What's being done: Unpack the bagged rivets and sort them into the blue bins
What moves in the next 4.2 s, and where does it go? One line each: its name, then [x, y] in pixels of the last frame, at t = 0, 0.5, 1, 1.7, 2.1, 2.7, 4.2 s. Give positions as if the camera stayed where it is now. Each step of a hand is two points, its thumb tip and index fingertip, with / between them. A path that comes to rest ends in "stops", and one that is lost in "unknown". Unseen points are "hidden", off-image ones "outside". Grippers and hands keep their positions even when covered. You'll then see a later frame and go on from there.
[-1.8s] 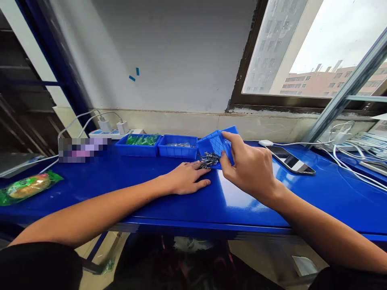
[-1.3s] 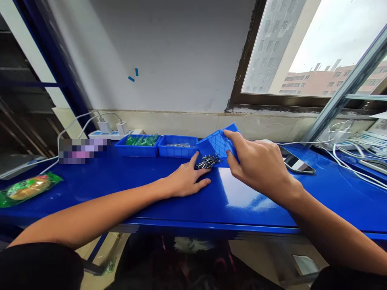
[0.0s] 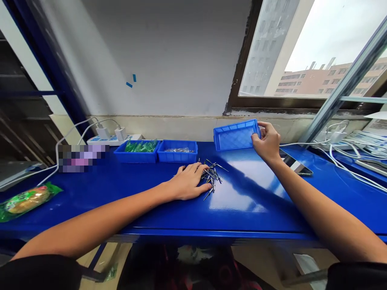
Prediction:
blue plastic bin: [236, 135] [230, 148] [217, 144] [218, 148] [216, 148] [219, 147] [219, 147]
bunch of loose metal rivets: [211, 176] [217, 178] [213, 180] [199, 181] stops
bunch of clear small bags: [179, 150] [179, 150] [179, 150] [179, 150] [183, 150] [184, 157] [187, 157]
left hand: [212, 187]/[210, 170] [227, 170]/[220, 164] [216, 181]/[214, 173] [179, 156]/[179, 150] [172, 154]/[175, 151] [178, 163]/[175, 162] [189, 161]/[188, 154]
right hand: [254, 135]/[254, 125] [243, 144]/[239, 146] [232, 143]/[233, 134] [234, 141]/[235, 141] [225, 147]/[225, 148] [218, 155]/[219, 157] [214, 159]/[210, 159]

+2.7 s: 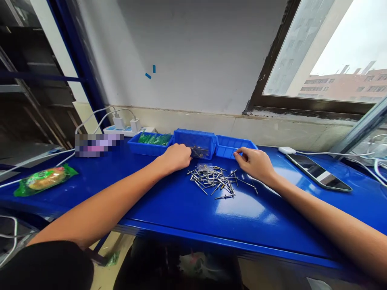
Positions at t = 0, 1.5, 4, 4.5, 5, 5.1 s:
bunch of clear small bags: [199, 152] [199, 149] [189, 157] stops
left hand: [190, 159]/[186, 158] [202, 158]/[201, 150] [169, 137]/[165, 137] [172, 135]/[169, 134] [169, 136]/[166, 135] [166, 139]/[162, 139]
right hand: [235, 154]/[235, 157] [231, 158]/[227, 157] [226, 149]/[223, 150] stops

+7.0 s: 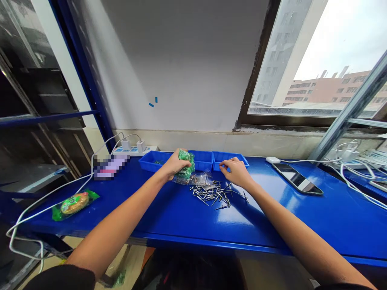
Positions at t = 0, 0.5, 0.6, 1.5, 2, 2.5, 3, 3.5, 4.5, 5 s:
bunch of green small bags: [185, 164] [193, 168] [192, 167] [190, 182] [188, 180] [192, 179] [199, 184] stops
single green small bag: hidden hidden hidden hidden hidden [184, 161] [203, 172] [207, 165] [209, 162] [207, 166]
left hand: [190, 166]/[188, 153] [192, 175]/[192, 153] [193, 174]/[192, 153] [181, 160]/[181, 152] [163, 163]/[160, 163] [180, 160]/[185, 157] [196, 174]/[203, 172] [171, 172]/[176, 168] [194, 172]/[195, 172] [198, 166]/[202, 172]
right hand: [222, 168]/[219, 168] [221, 168]/[218, 167] [215, 171]/[213, 164] [204, 188]/[195, 170] [209, 190]/[196, 171] [216, 186]/[198, 171] [209, 175]/[207, 175] [216, 168]/[215, 170] [219, 166]/[218, 167] [217, 168]/[214, 170]

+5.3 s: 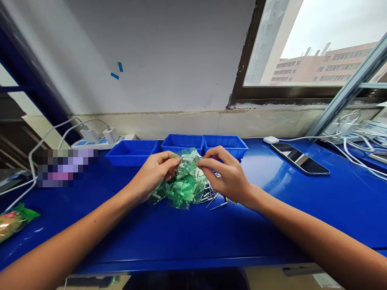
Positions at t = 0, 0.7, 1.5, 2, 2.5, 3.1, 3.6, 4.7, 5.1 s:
single green small bag: [189, 160] [195, 159] [195, 165] [187, 169] [119, 128] hidden hidden hidden hidden
single metal rivet: hidden hidden hidden [221, 218] [221, 218] [190, 227] hidden hidden hidden
left hand: [181, 158]/[178, 167] [190, 179]/[194, 173] [187, 179]/[192, 177] [189, 168]/[187, 177] [119, 128]/[117, 124] [150, 165]/[151, 168] [150, 153]/[152, 151] [165, 155]/[166, 145] [164, 158]/[165, 146]
right hand: [204, 166]/[195, 167] [201, 164]/[198, 165] [206, 162]/[200, 160] [196, 177]/[189, 177] [191, 203]/[193, 200] [196, 224]/[199, 229] [204, 186]/[189, 186] [206, 143]/[202, 144] [210, 138]/[203, 136]

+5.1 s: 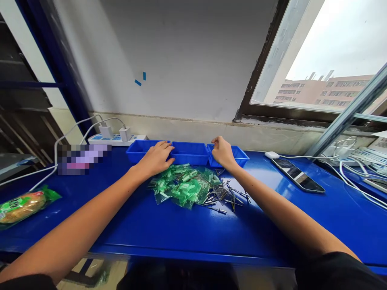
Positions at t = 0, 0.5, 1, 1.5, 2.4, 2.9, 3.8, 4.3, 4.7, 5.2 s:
left hand: [174, 159]/[176, 149] [207, 180]/[205, 176] [205, 177]/[202, 179] [201, 171]/[198, 174] [204, 181]/[200, 183] [214, 181]/[207, 195] [207, 182]/[199, 198] [209, 184]/[207, 199] [203, 179]/[197, 190] [201, 181]/[196, 189]
right hand: [217, 146]/[210, 143] [216, 172]/[206, 170] [210, 178]/[204, 170] [209, 179]/[199, 164] [209, 178]/[200, 161] [203, 198]/[203, 162] [211, 189]/[192, 178] [213, 183]/[198, 180] [209, 178]/[202, 179] [206, 177]/[209, 189]

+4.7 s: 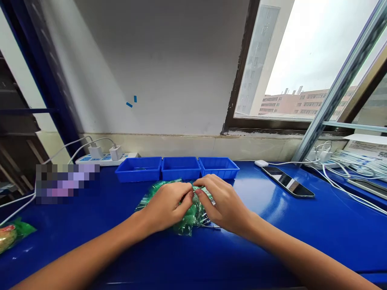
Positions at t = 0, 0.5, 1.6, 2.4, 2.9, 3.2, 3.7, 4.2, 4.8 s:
left hand: [194, 195]/[189, 207] [192, 197]/[187, 207] [190, 201]/[192, 194] [195, 201]/[195, 196] [188, 192]/[187, 194] [184, 193]/[188, 195] [185, 195]/[187, 198] [187, 196]/[186, 200] [186, 189]/[186, 190]
right hand: [200, 194]/[193, 194] [197, 192]/[202, 205] [222, 170]/[220, 167] [217, 187]/[218, 192] [202, 191]/[201, 194] [202, 188]/[200, 191] [202, 190]/[201, 193] [200, 191]/[200, 193] [201, 187]/[198, 189]

